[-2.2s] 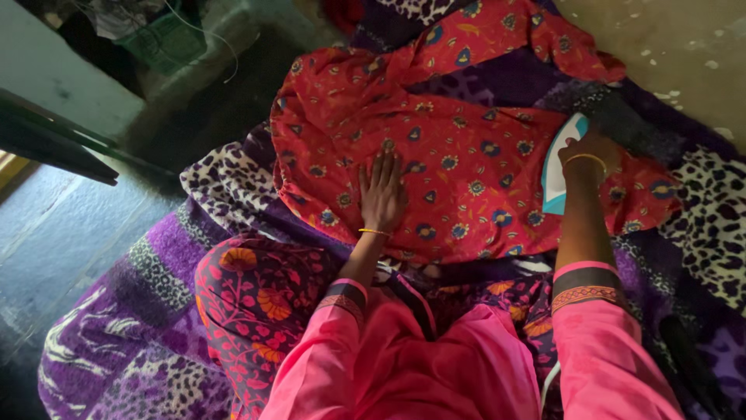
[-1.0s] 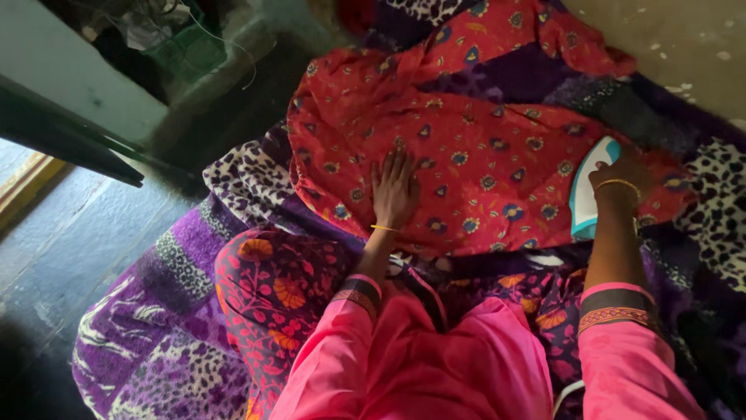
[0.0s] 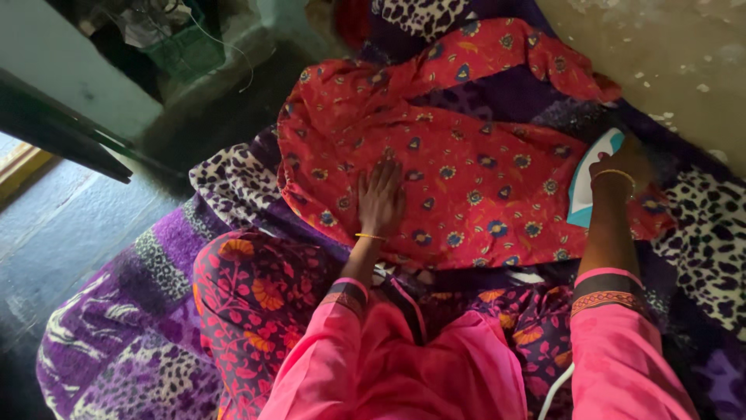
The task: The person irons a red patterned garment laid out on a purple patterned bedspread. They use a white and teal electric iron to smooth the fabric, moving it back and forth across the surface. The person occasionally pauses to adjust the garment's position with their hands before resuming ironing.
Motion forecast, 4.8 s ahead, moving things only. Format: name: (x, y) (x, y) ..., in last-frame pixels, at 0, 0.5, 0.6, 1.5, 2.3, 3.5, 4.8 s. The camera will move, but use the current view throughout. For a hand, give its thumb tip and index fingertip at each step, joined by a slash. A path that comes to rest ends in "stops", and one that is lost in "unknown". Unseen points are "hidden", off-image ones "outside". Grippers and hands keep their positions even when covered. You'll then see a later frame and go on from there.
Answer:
white and teal electric iron: (592, 176) (594, 207) (595, 210) (459, 219) (460, 193) (462, 198) (468, 215)
right hand: (600, 159)/(628, 143) (600, 186)/(627, 173) (599, 191)/(628, 178) (455, 200)/(468, 179) (458, 171)/(472, 150) (461, 179)/(478, 159) (466, 195)/(482, 174)

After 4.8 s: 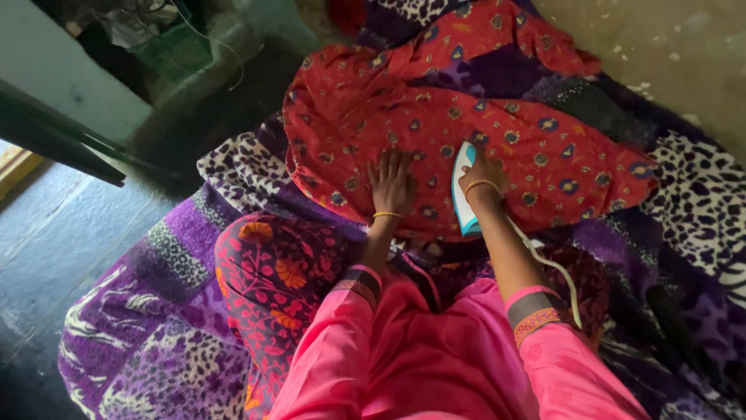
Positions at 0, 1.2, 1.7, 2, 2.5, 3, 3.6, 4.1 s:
white and teal electric iron: (469, 188) (470, 206) (469, 192) (467, 190) (466, 197) (465, 197) (463, 203) (459, 187)
left hand: (410, 176)/(405, 153) (419, 201)/(419, 180) unknown
right hand: (466, 169)/(480, 148) (464, 187)/(476, 169) (465, 174)/(478, 154) (465, 171)/(478, 151) (464, 174)/(477, 153) (463, 176)/(476, 156) (460, 184)/(473, 159) (454, 167)/(469, 150)

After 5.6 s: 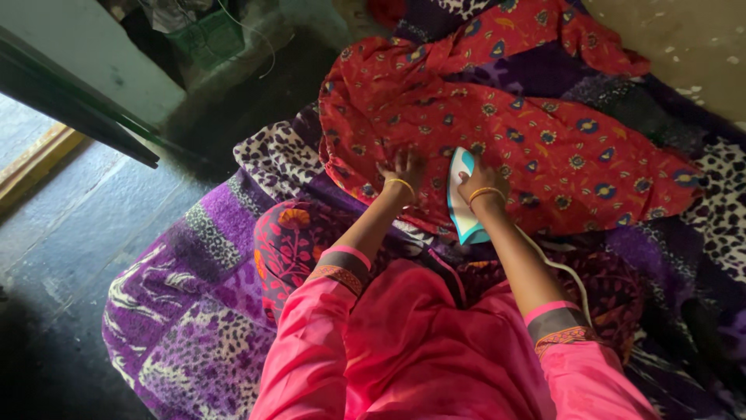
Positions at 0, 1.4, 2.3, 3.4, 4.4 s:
white and teal electric iron: (465, 196) (472, 183) (472, 161) (484, 183) (486, 160)
right hand: (461, 174)/(478, 154) (470, 159)/(483, 141) (471, 140)/(487, 122) (484, 162)/(498, 144) (488, 138)/(505, 121)

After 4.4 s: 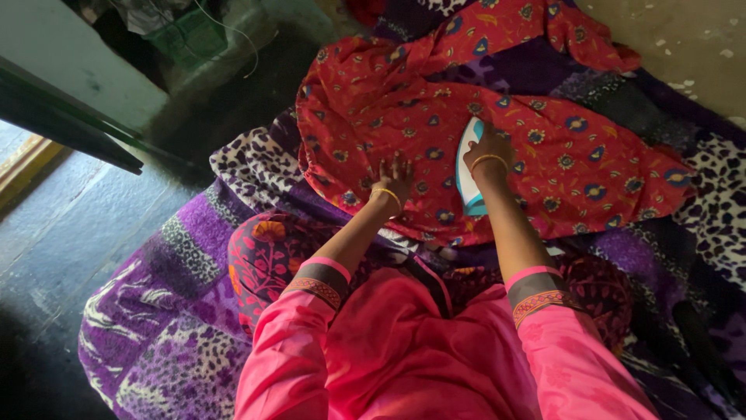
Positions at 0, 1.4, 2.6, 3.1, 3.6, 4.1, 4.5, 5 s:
white and teal electric iron: (472, 167) (479, 176) (483, 193) (479, 171) (476, 161) (481, 193) (471, 192) (444, 186)
right hand: (473, 144)/(490, 126) (480, 154)/(496, 135) (484, 171)/(501, 148) (481, 151)/(500, 132) (478, 140)/(494, 119) (480, 171)/(498, 148) (466, 173)/(480, 150) (441, 162)/(455, 141)

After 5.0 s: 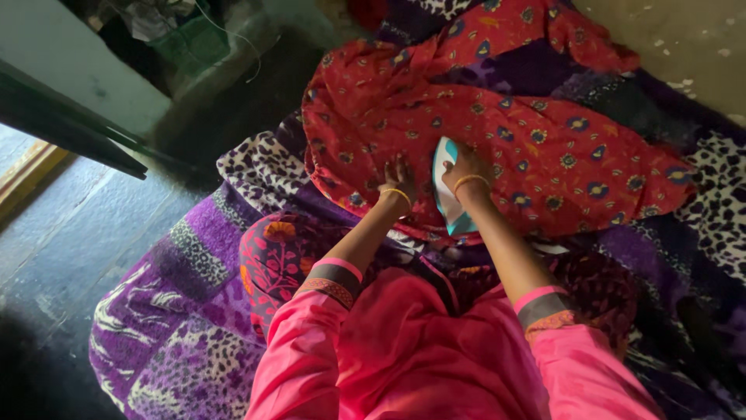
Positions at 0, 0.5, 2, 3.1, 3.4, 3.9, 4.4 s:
white and teal electric iron: (450, 186) (454, 174) (465, 171) (430, 192) (413, 186) (408, 163) (433, 195)
left hand: (405, 191)/(410, 163) (406, 192)/(410, 161) (404, 196)/(412, 165) (341, 172)/(350, 154) (362, 194)/(367, 153) (344, 184)/(354, 134) (371, 202)/(375, 173)
right hand: (447, 162)/(460, 141) (450, 153)/(464, 134) (462, 148)/(478, 130) (425, 179)/(437, 152) (406, 167)/(411, 141) (402, 140)/(409, 115) (429, 176)/(440, 145)

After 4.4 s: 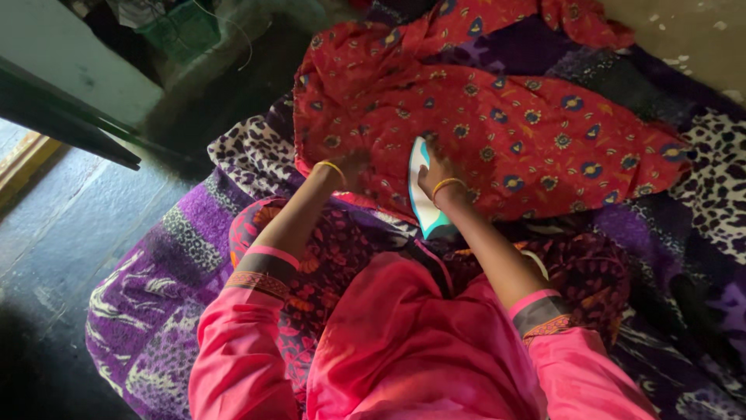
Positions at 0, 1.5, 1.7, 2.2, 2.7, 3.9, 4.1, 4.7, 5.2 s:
white and teal electric iron: (425, 187) outside outside outside outside (729, 268) stops
red patterned garment: (457, 123) (457, 123) (457, 123) (457, 123) (468, 129) (488, 160) (487, 152) (474, 158) (476, 138)
left hand: (365, 196)/(369, 167) (353, 173)/(360, 142) (353, 174)/(360, 145) (353, 160)/(361, 139) (360, 159)/(366, 138) (393, 203)/(400, 193) (382, 194)/(398, 158) (346, 118)/(360, 103) (348, 118)/(349, 94)
right hand: (422, 167)/(432, 136) outside outside (711, 264)/outside (725, 260)/outside (579, 189)/(618, 166) (542, 155)/(554, 123) (555, 103)/(557, 97) (526, 92)/(532, 74)

